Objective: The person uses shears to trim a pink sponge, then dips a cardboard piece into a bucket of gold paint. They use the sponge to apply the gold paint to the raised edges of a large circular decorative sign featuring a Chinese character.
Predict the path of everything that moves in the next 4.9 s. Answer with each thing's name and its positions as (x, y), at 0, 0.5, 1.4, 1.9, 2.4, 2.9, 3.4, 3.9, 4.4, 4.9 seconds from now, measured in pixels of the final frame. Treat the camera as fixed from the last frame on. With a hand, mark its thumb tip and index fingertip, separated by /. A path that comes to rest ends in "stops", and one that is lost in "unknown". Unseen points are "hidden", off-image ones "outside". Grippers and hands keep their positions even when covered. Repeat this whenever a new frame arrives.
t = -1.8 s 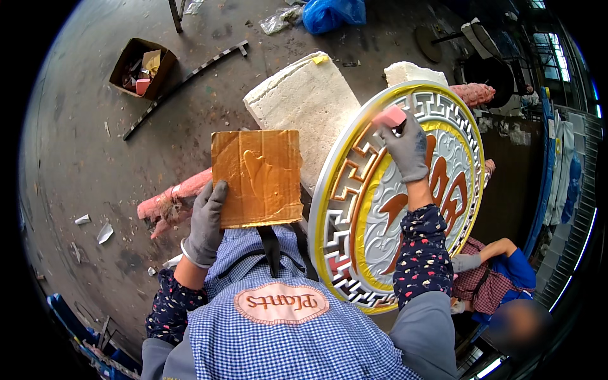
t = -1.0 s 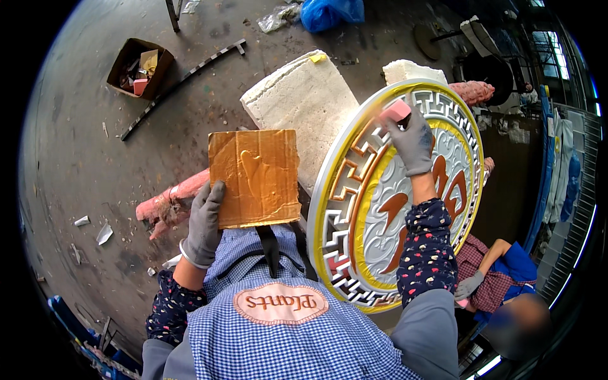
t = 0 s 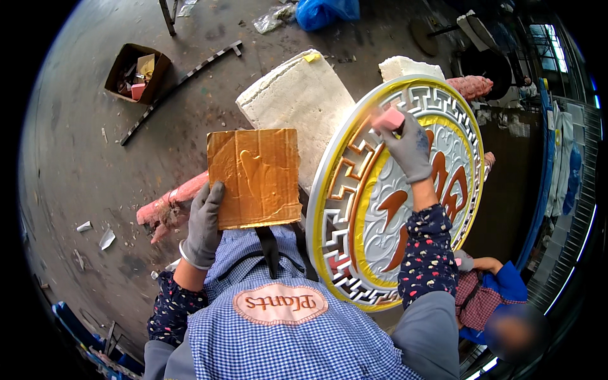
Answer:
pink sponge: (389, 119) (387, 125) (384, 127) (383, 144) (391, 152) (411, 130) (408, 122) (393, 137) (394, 141) (379, 167)
gold-painted cardboard piece: (254, 179) (255, 178) (255, 179) (255, 178) (253, 178) (254, 178) (253, 177) (254, 178) (254, 181) (250, 193)
left hand: (217, 187)/(227, 178) (220, 186)/(230, 179) (218, 185)/(230, 178) (218, 185)/(231, 178) (217, 184)/(230, 178) (217, 184)/(229, 177) (216, 183)/(228, 177) (218, 183)/(229, 177) (217, 186)/(228, 178) (212, 203)/(224, 193)
right hand: (381, 129)/(390, 116) (383, 133)/(386, 113) (381, 133)/(387, 119) (386, 147)/(385, 131) (394, 150)/(387, 136) (402, 137)/(410, 125) (402, 128)/(410, 116) (389, 142)/(396, 130) (385, 150)/(394, 135) (376, 173)/(382, 157)

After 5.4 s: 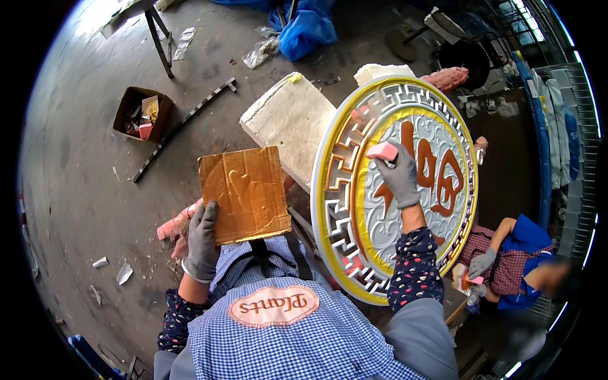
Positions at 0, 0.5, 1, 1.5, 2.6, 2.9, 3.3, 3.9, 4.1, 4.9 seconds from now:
pink sponge: (382, 151) (374, 170) (371, 145) (364, 160) (352, 167) (350, 165) (351, 165) (357, 188) (354, 209) (355, 196)
gold-painted cardboard piece: (244, 195) (231, 191) (245, 186) (241, 187) (238, 190) (235, 192) (235, 193) (239, 196) stops
left hand: (211, 205)/(221, 199) (198, 194)/(211, 192) (210, 193)/(221, 192) (209, 197)/(219, 197) (207, 201)/(216, 195) (204, 204)/(213, 200) (202, 205)/(213, 200) (210, 210)/(214, 200) stops
right hand: (375, 158)/(384, 144) (367, 174)/(375, 160) (367, 149)/(372, 136) (363, 167)/(364, 151) (347, 177)/(358, 169) (346, 176)/(357, 169) (346, 173)/(358, 167) (359, 191)/(356, 179) (358, 212)/(353, 199) (355, 201)/(354, 189)

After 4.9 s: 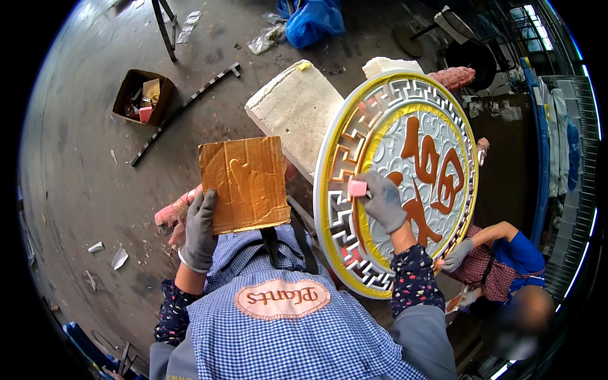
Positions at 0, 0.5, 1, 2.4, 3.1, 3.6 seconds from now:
pink sponge: (357, 188) (354, 206) (309, 193) (358, 183) (356, 190) (354, 189)
gold-painted cardboard piece: (244, 184) (246, 186) (268, 185) (250, 183) (246, 186) (243, 187)
left hand: (213, 199)/(217, 188) (213, 194)/(222, 186) (235, 189)/(246, 184) (219, 190)/(226, 184) (214, 191)/(224, 185) (211, 194)/(221, 187)
right hand: (357, 193)/(357, 182) (357, 209)/(356, 197) (304, 204)/(311, 182) (361, 188)/(358, 173) (361, 194)/(354, 181) (361, 189)/(352, 177)

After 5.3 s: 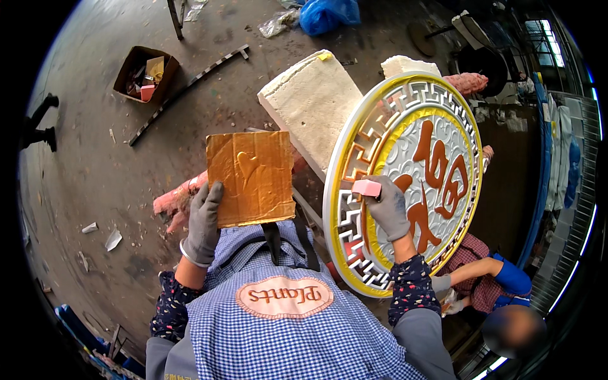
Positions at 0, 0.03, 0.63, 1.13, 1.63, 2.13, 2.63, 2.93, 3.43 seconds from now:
pink sponge: (367, 188) (368, 188) (357, 194) (353, 197) (351, 197) (357, 171) (364, 167) (364, 170) (362, 183)
right hand: (366, 192)/(369, 178) (367, 191)/(370, 178) (361, 197)/(359, 182) (359, 201)/(354, 185) (355, 201)/(353, 186) (355, 180)/(359, 166) (361, 176)/(364, 164) (361, 177)/(363, 166) (358, 191)/(363, 179)

